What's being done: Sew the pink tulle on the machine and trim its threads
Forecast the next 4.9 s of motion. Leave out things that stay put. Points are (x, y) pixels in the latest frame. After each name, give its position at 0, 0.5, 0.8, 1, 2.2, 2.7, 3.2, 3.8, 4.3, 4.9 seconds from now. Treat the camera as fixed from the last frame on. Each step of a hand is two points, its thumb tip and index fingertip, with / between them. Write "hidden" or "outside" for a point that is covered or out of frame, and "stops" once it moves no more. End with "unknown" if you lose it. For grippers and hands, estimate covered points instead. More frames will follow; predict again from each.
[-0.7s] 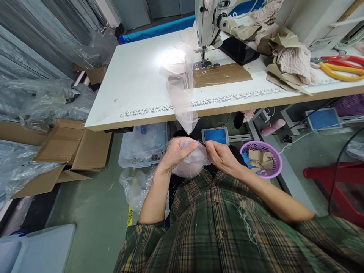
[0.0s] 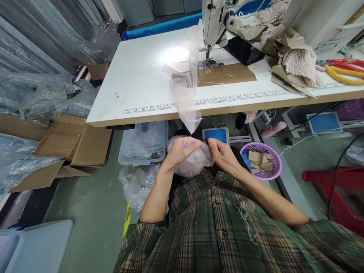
blue thread snips: (205, 141) (204, 142) (204, 141) (205, 141) (216, 151) (212, 144) (208, 143) (208, 143) (208, 142) (218, 145)
left hand: (202, 144)/(203, 146) (203, 143)/(201, 147) (203, 143)/(202, 147) (203, 144)/(202, 146) (201, 142)/(192, 135) (202, 142)/(195, 134) (202, 143)/(197, 134) (203, 143)/(198, 134) (204, 144)/(201, 135) (195, 137)/(192, 132)
right hand: (208, 141)/(211, 154) (205, 142)/(210, 153) (205, 141)/(210, 153) (207, 140)/(211, 153) (204, 157)/(207, 160) (216, 140)/(209, 153) (208, 143)/(210, 155) (208, 142)/(208, 155) (208, 140)/(209, 154) (208, 146)/(210, 154)

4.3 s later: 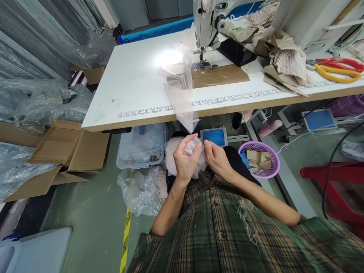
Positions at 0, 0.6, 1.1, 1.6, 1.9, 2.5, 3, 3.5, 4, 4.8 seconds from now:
blue thread snips: (204, 143) (215, 145) (215, 143) (196, 136) (190, 137) (188, 140) (199, 152) (200, 130) (199, 178) (215, 146)
pink tulle piece: (192, 153) (195, 155) (196, 155) (189, 158) (187, 157) (185, 157) (184, 161) (185, 157) hidden hidden
pink tulle piece: (181, 99) (181, 99) (181, 99) (181, 99) (181, 99) (181, 99) (181, 99) (180, 105) (173, 146) (190, 152)
left hand: (201, 145)/(197, 136) (192, 138)/(189, 133) (191, 135)/(183, 130) (191, 144)/(188, 139) (187, 144)/(188, 140) (186, 145)/(188, 147) (185, 157)/(186, 152) (177, 151)/(174, 143) (181, 163)/(187, 148) (207, 166)/(201, 147)
right hand: (204, 141)/(207, 155) (205, 147)/(207, 155) (209, 146)/(206, 152) (201, 135)/(203, 149) (190, 137)/(198, 148) (186, 141)/(195, 150) (190, 156)/(194, 160) (187, 134)/(191, 133) (194, 187)/(192, 185) (201, 161)/(200, 153)

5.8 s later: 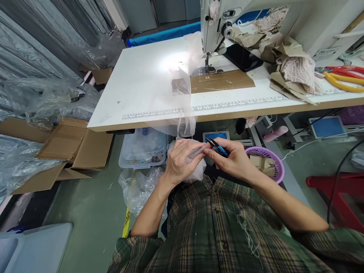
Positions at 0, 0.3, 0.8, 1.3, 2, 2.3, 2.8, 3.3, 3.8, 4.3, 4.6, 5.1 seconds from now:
blue thread snips: (217, 148) (216, 148) (215, 148) (212, 150) (204, 152) (201, 152) (215, 144) (208, 155) (201, 152) (195, 152) (197, 155) (197, 159)
pink tulle piece: (193, 161) (191, 162) (192, 162) (191, 163) (190, 166) (189, 166) (197, 160) (201, 169) (196, 169) (192, 168) (190, 167) (191, 172)
left hand: (205, 154)/(205, 147) (197, 154)/(203, 148) (205, 155)/(200, 152) (202, 156)/(198, 157) (201, 155)/(197, 158) (201, 156)/(196, 160) (206, 171)/(211, 169) (199, 163)/(198, 155) (196, 159)/(195, 159) (193, 158)/(194, 160) (191, 158)/(192, 161) (189, 165)/(189, 166)
right hand: (204, 152)/(204, 154) (207, 152)/(203, 155) (206, 151)/(212, 159) (204, 154)/(205, 160) (206, 153)/(206, 159) (203, 153)/(208, 160) (205, 143)/(205, 152) (196, 163)/(201, 165) (201, 153)/(204, 165) (195, 152)/(202, 163) (197, 154)/(200, 163) (198, 158)/(197, 167)

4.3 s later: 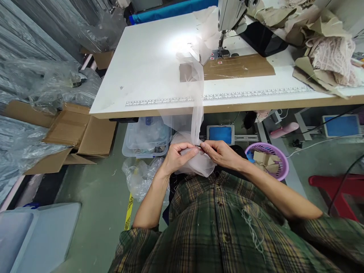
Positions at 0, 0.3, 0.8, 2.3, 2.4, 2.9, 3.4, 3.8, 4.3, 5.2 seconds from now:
blue thread snips: (201, 145) (202, 148) (203, 152) (221, 137) (228, 128) (212, 157) (210, 189) (197, 152) (193, 152) (211, 162)
pink tulle piece: (197, 162) (195, 160) (196, 165) (191, 156) (190, 155) (184, 161) hidden hidden hidden hidden
pink tulle piece: (187, 106) (187, 106) (187, 106) (192, 113) (196, 111) (193, 141) (190, 168) (188, 170) (187, 166) (191, 166)
left hand: (199, 151)/(199, 153) (197, 151)/(197, 153) (195, 158)/(194, 159) (197, 161)/(192, 142) (199, 166)/(195, 145) (183, 144)/(185, 134) (195, 158)/(200, 158) (190, 157)/(191, 157) (188, 156)/(189, 157) (181, 170)/(182, 166)
right hand: (201, 145)/(207, 157) (203, 147)/(205, 157) (204, 152)/(202, 160) (214, 136)/(215, 133) (220, 126)/(223, 122) (200, 160)/(200, 161) (204, 200)/(202, 205) (197, 149)/(195, 160) (193, 153)/(194, 160) (201, 169)/(208, 173)

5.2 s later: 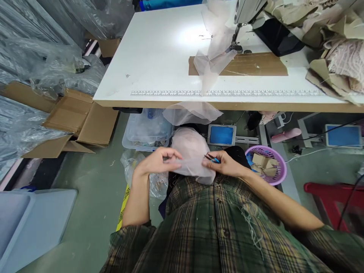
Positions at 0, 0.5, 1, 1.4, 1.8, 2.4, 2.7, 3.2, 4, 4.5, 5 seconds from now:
blue thread snips: (213, 159) (222, 141) (219, 136) (216, 132) (207, 145) (217, 118) (216, 137) (218, 171) (198, 147) (213, 159) (209, 146)
pink tulle piece: (193, 161) (195, 151) (244, 143) (194, 156) (188, 150) (191, 151) (190, 153) hidden hidden hidden hidden
pink tulle piece: (192, 113) (192, 113) (192, 113) (192, 113) (192, 113) (193, 110) (198, 125) (198, 157) (193, 159) (194, 162) (189, 151)
left hand: (182, 164)/(183, 160) (175, 146)/(175, 143) (186, 142)/(186, 138) unknown
right hand: (202, 165)/(208, 169) (213, 142)/(214, 146) (252, 136)/(252, 143) (203, 138)/(199, 144) (198, 148)/(196, 145) (207, 115)/(206, 117) (202, 138)/(202, 144) (203, 180)/(202, 182) (198, 145)/(198, 157) (203, 169)/(203, 167) (202, 148)/(204, 153)

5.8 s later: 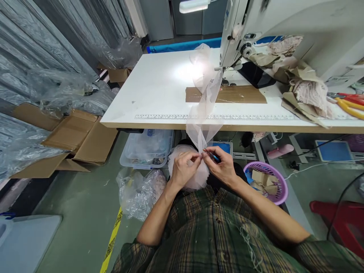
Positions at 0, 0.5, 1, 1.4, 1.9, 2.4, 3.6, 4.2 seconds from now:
blue thread snips: (213, 157) (213, 194) (211, 183) (201, 169) (197, 170) (204, 178) (216, 149) (218, 149)
pink tulle piece: (202, 130) (199, 187) (195, 192) (196, 192) (195, 191) (194, 190) (189, 168) (189, 169)
pink tulle piece: hidden (214, 134) (214, 134) (214, 134) (214, 134) (214, 134) (214, 134) (194, 137)
left hand: (201, 158)/(200, 161) (196, 175)/(200, 160) (194, 178)/(190, 170) (196, 174)/(197, 175) (196, 175)/(197, 179) (196, 180)/(197, 184) (199, 171)/(195, 155) (189, 137)/(189, 137)
right hand: (202, 157)/(203, 154) (203, 194)/(196, 194) (200, 187)/(199, 189) (202, 166)/(202, 182) (197, 168)/(197, 178) (197, 184)/(198, 186) (208, 147)/(212, 152) (208, 145)/(205, 145)

